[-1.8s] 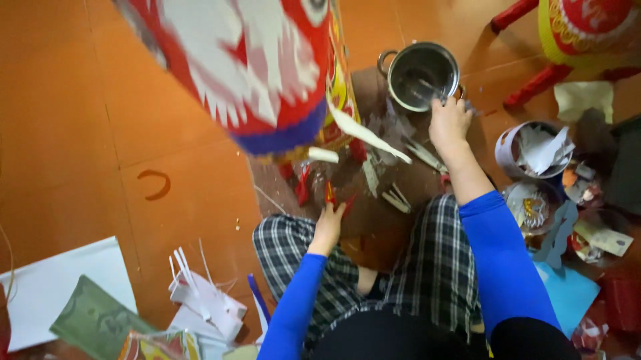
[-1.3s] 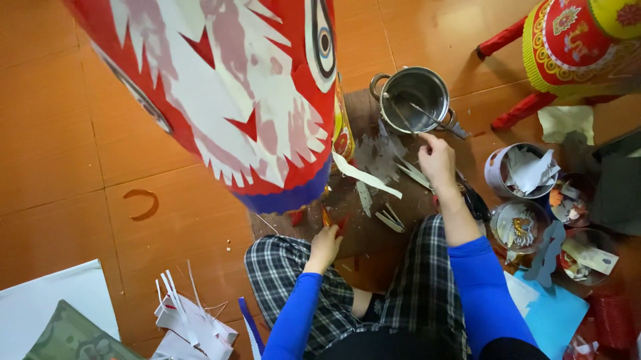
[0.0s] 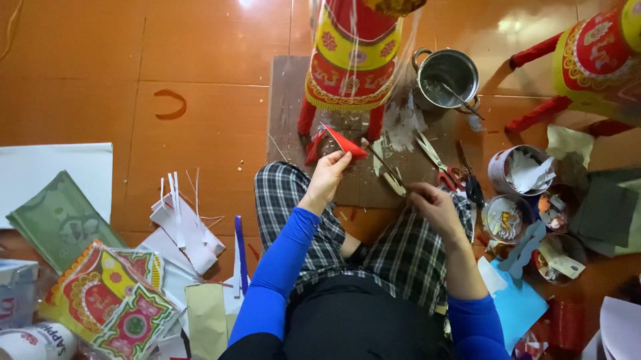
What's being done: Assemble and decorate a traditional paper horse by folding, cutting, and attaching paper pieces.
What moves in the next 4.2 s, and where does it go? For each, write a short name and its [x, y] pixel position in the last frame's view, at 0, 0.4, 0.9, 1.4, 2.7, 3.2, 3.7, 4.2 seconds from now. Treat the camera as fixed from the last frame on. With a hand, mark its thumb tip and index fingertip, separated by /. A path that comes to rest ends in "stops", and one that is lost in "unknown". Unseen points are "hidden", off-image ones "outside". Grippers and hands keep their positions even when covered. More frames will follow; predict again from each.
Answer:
red and orange paper cone: [347, 144] [344, 145] [343, 149] [342, 149] [352, 161] [355, 158] [356, 169] [352, 158]
small red paper cone: hidden hidden [331, 136] [330, 130] [362, 166] [371, 160] [370, 169] [355, 142]
thin glue stick: [386, 166] [387, 171] [388, 176] [381, 173] [460, 105] stops
left hand: [353, 153]/[356, 150] [347, 155]/[350, 156] [340, 158]/[346, 160] [339, 160]/[346, 164] [361, 177]/[361, 177] [365, 187]/[365, 182] [357, 196]/[369, 175] [352, 167]/[351, 165]
right hand: [411, 198]/[409, 188] [413, 202]/[410, 194] [413, 197]/[413, 188] [417, 199]/[412, 191] [422, 113]/[419, 114] [368, 179]/[370, 174] [372, 198]/[365, 184] [434, 202]/[433, 193]

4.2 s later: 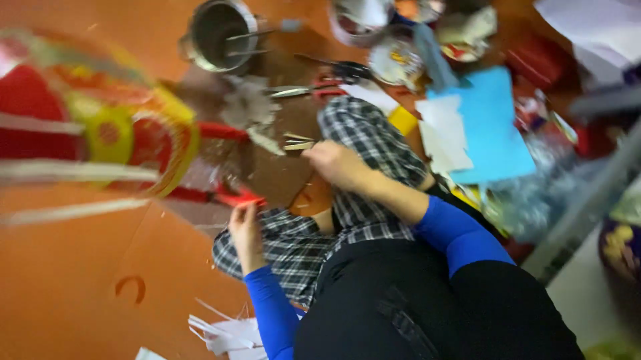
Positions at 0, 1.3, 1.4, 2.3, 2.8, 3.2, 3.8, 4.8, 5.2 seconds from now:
red and orange paper cone: [243, 200] [225, 207] [226, 207] [226, 228] [280, 180] [307, 156] [368, 83] [329, 95] [313, 99]
light blue and printed white paper sheets: [479, 125] [417, 144] [418, 143] [376, 137] stops
blue and white paper strip: [285, 322] [285, 322] [285, 322] [285, 322] [285, 322] [285, 322] [285, 322] [285, 322] [257, 314]
left hand: [252, 204]/[250, 203] [244, 208]/[243, 209] [245, 208]/[244, 206] [240, 226]/[241, 222] [296, 194]/[288, 192] [301, 209]/[304, 209] [247, 264]/[237, 259] [296, 265]/[276, 269] [304, 322]/[292, 314]
right hand: [310, 159]/[303, 154] [403, 181]/[409, 148] [401, 175]/[409, 148] [437, 51]/[444, 36] [317, 173]/[307, 170] [292, 210]/[284, 212] [348, 125]/[345, 124] unknown

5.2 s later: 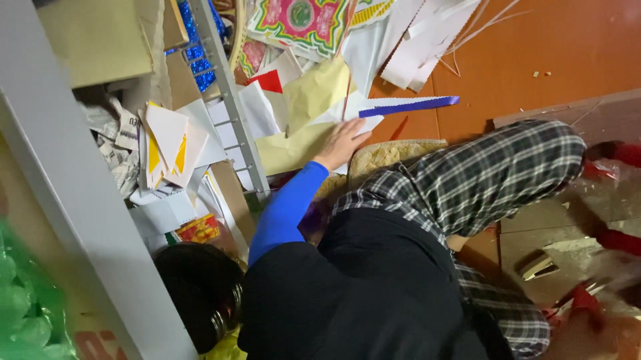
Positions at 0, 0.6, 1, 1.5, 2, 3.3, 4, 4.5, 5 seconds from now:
red and orange paper cone: [584, 298] [567, 273] [541, 288] [570, 246] [586, 244] [601, 248] stops
thin reddish stick: [347, 100] [352, 94] [345, 109] [337, 125] [472, 175] hidden hidden hidden hidden
blue and white paper strip: [409, 106] [402, 127] [402, 127] [402, 127] [402, 127] hidden hidden hidden hidden
left hand: [358, 139]/[373, 130] [383, 117]/[387, 112] [344, 88]/[337, 97] [346, 110]/[338, 113] [489, 181]/[489, 178] [524, 248]/[517, 246] [530, 223]/[526, 222] [523, 219]/[517, 216] [521, 220]/[516, 216]
right hand: [620, 311]/[632, 289] [579, 298]/[584, 288] [565, 308]/[578, 305] [613, 282]/[617, 283] [635, 294]/[640, 295] [565, 296]/[555, 287] outside outside [428, 342]/outside

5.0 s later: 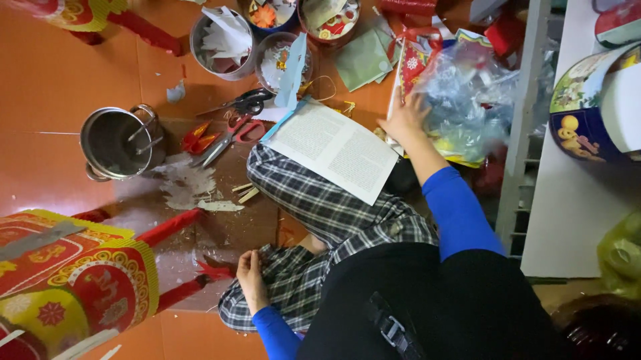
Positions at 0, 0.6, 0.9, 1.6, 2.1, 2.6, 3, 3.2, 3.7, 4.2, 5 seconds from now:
red paper horse with white face: [70, 280] [70, 280] [70, 280] [70, 280] [70, 280] [70, 280] [70, 280] [70, 280] [70, 280] [70, 280] [45, 261]
blue and white pen: hidden hidden hidden hidden hidden hidden hidden hidden [261, 81] [242, 107] [238, 101]
grey-blue scalloped paper cutout: [292, 71] [292, 71] [292, 71] [292, 71] [292, 71] [291, 36] [258, 66] stops
crumpled clear plastic bag: [471, 100] [481, 43] [456, 90] [456, 90] [456, 90] [456, 90] [456, 90] [456, 90] [456, 90] hidden hidden
red and yellow patterned paper sheet: [413, 75] [450, 87] [391, 83] [357, 79] [357, 79] [357, 79] [357, 79] [357, 79] [357, 79] [357, 79] hidden
round red tin of paper scraps: [330, 15] [330, 15] [330, 15] [344, 0] [328, 4] [328, 4] [328, 4] [328, 4] [328, 4] [328, 4] hidden
clear round tub of paper cutouts: [283, 63] [283, 63] [283, 63] [283, 63] [283, 63] [279, 31] stops
left hand: [254, 253]/[257, 252] [254, 251]/[256, 250] [255, 246]/[258, 245] [237, 259]/[236, 260] [236, 257]/[235, 259] [236, 258]/[235, 259] [237, 259]/[236, 260] [237, 260]/[236, 261] [238, 266]/[237, 266] [297, 325]/[291, 329] outside
right hand: [376, 120]/[399, 84] [453, 71]/[449, 63] [394, 111]/[395, 123] [353, 35]/[351, 34] [288, 41]/[313, 63] [308, 60]/[293, 34] [269, 108]/[262, 112] [275, 93]/[272, 85] [256, 75]/[256, 69] [239, 110]/[233, 103] [257, 106]/[249, 103]

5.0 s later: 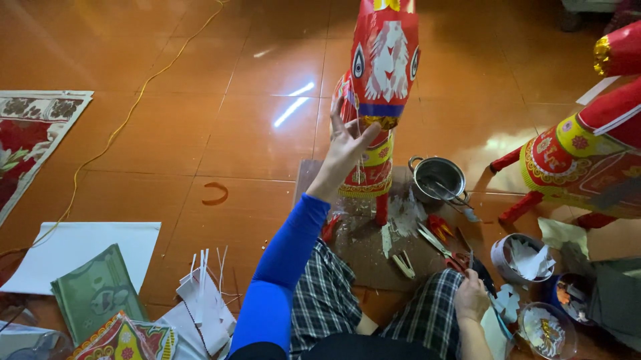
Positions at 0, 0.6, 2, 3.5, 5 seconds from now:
red paper horse with white face: [373, 105] [375, 107] [369, 150] [376, 152] [374, 152]
blue and white pen: [471, 262] [485, 213] [477, 139] [497, 129] [474, 159]
left hand: [377, 131]/[339, 94] [393, 135]/[353, 96] [370, 243]/[339, 179] [376, 245]/[343, 181] [373, 246]/[343, 183]
right hand: [467, 278]/[468, 270] [493, 215]/[498, 203] [447, 140]/[456, 136] [489, 129]/[564, 108] [463, 164]/[532, 154]

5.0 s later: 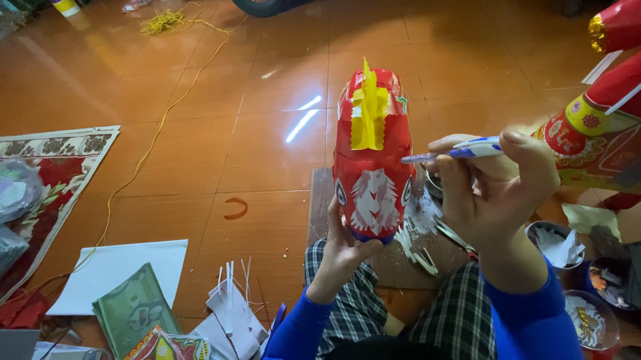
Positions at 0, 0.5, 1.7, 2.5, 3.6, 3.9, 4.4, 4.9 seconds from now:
red and orange paper cone: [466, 230] [466, 230] [466, 230] [466, 230] [439, 226] [438, 237] [381, 244] [374, 250]
blue and white pen: [456, 152] [442, 153] hidden [530, 167] hidden hidden hidden hidden
left hand: [380, 248]/[346, 190] [380, 245]/[343, 187] [392, 255]/[358, 192] [390, 207]/[355, 167] [353, 304]/[350, 290] [356, 293]/[357, 285] [369, 259]/[374, 252] [374, 275]/[375, 273]
right hand: [449, 158]/[506, 140] [429, 164]/[482, 145] [360, 186]/[337, 145] [512, 175]/[519, 162] [444, 233]/[447, 228] [443, 240]/[445, 236] [384, 258]/[380, 257] [378, 271]/[367, 269]

